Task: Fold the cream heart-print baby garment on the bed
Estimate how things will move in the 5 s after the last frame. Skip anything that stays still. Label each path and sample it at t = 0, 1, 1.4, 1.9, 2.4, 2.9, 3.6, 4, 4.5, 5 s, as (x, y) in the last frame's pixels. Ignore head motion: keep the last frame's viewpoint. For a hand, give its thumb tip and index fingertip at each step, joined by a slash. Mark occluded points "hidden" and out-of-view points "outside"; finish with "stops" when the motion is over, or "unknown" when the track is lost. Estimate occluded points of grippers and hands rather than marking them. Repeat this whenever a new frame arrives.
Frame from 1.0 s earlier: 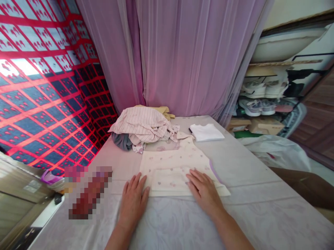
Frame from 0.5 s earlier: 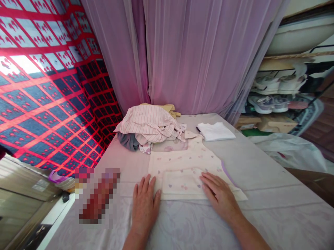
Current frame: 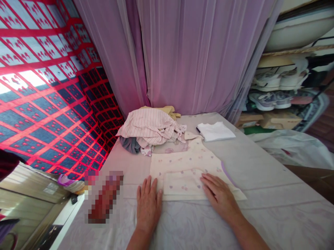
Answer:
left hand: (158, 191)/(156, 180) (205, 188)/(204, 177) (211, 190)/(210, 177) (213, 192)/(212, 178) (213, 191)/(208, 175) (215, 193)/(209, 176) (187, 191)/(182, 173) (184, 190)/(178, 175) (183, 190)/(178, 175) (182, 187)/(178, 174)
right hand: (205, 187)/(200, 180) (233, 185)/(228, 182) (237, 185)/(233, 185) (232, 186)/(223, 173) (230, 192)/(226, 179) (220, 193)/(217, 179) (221, 193)/(217, 179) (216, 190)/(212, 176) (198, 184)/(195, 171) (198, 184)/(195, 172)

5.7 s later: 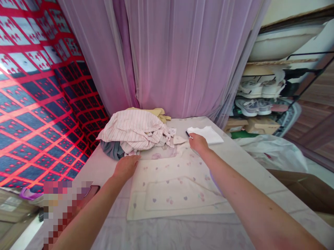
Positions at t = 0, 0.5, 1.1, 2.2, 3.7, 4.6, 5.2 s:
cream heart-print baby garment: (177, 181) (176, 181) (174, 194) (176, 191) (172, 191) stops
left hand: (136, 162)/(140, 158) (137, 163)/(138, 163) (132, 181)/(136, 179) (138, 176)/(136, 176) (138, 174)/(137, 176) (161, 191)/(163, 181) unknown
right hand: (191, 139)/(189, 136) (190, 139)/(189, 142) (213, 199)/(207, 202) (207, 166)/(205, 169) (205, 179)/(206, 172) (176, 191)/(171, 178) (183, 183)/(181, 172)

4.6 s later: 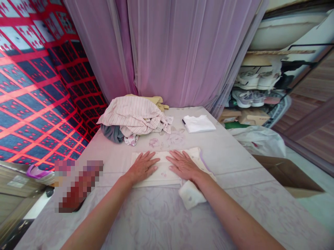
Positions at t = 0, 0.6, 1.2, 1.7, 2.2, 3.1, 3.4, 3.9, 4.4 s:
right hand: (170, 167)/(166, 158) (176, 161)/(175, 154) (202, 153)/(200, 154) (198, 150)/(199, 153) (182, 158)/(181, 150) (194, 164)/(189, 159) (210, 167)/(203, 162) (208, 167)/(202, 165) (205, 167)/(201, 166)

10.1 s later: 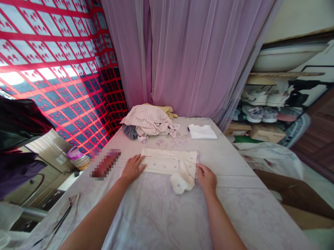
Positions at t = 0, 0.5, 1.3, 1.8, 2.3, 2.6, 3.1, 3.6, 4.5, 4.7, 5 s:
left hand: (145, 164)/(144, 157) (162, 180)/(170, 171) (163, 162)/(165, 161) (168, 162)/(166, 162) (168, 159)/(166, 155) (169, 161)/(168, 158) (161, 148)/(160, 147) (152, 149)/(151, 146) (164, 159)/(164, 154) (174, 163)/(175, 160) (177, 163)/(179, 161)
right hand: (199, 168)/(195, 165) (199, 168)/(195, 165) (200, 168)/(197, 164) (195, 172)/(190, 167) (192, 169)/(190, 169) (192, 169)/(189, 168) (188, 160)/(185, 156) (188, 151)/(187, 152) (187, 151)/(184, 151) (188, 151)/(187, 150) (191, 151)/(189, 150)

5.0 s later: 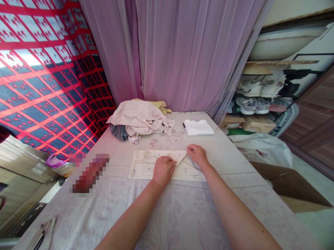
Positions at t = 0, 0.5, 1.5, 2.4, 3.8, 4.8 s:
left hand: (174, 165)/(177, 163) (171, 167)/(175, 165) (161, 162)/(157, 152) (150, 153)/(145, 151) (160, 162)/(159, 153) (150, 155)/(153, 150)
right hand: (189, 149)/(186, 148) (190, 150)/(188, 151) (170, 162)/(169, 155) (170, 163)/(169, 155) (170, 163)/(170, 155) (194, 156)/(196, 153)

